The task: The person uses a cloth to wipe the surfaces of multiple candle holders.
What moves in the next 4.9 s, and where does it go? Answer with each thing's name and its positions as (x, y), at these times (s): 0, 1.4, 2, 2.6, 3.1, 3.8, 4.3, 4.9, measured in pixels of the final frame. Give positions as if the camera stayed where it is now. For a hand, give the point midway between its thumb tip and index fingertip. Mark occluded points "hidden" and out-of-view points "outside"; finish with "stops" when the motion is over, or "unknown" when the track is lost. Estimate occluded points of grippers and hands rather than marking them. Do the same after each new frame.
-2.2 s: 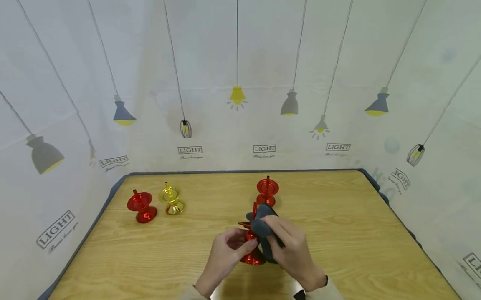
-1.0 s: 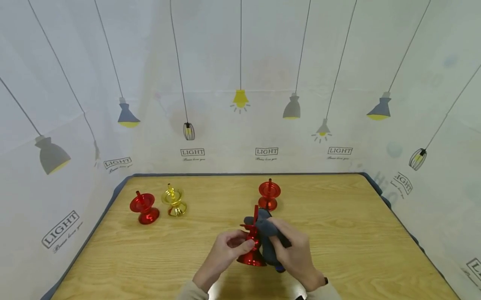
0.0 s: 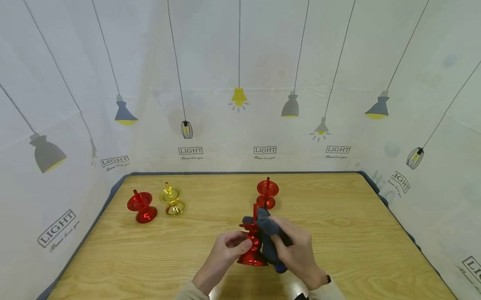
dark gray and blue cloth: (271, 239) (270, 236) (268, 239) (271, 232) (270, 240) (268, 234) (272, 245) (272, 251)

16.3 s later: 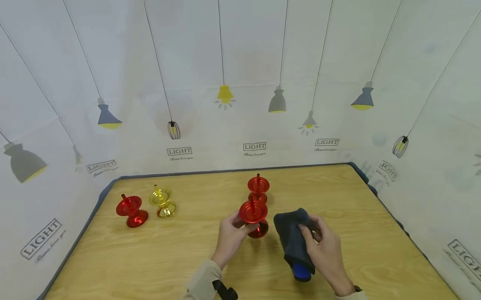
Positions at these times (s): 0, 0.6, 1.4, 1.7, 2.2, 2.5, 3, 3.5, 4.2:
red candle holder: (255, 217) (265, 211) (260, 211) stops
gold candle holder: (162, 203) (162, 203) (162, 203) (162, 203) (163, 199) (173, 203) (207, 208) (238, 233) (240, 253)
dark gray and blue cloth: (295, 241) (306, 248) (290, 251) (287, 252) (291, 253) (288, 254) (272, 258) (262, 241) (260, 253)
left hand: (256, 212) (261, 208) (212, 203) (171, 205) (171, 198) (180, 201) (213, 205) (240, 231) (244, 250)
right hand: (298, 217) (309, 223) (289, 225) (285, 226) (288, 229) (284, 230) (270, 231) (268, 214) (256, 226)

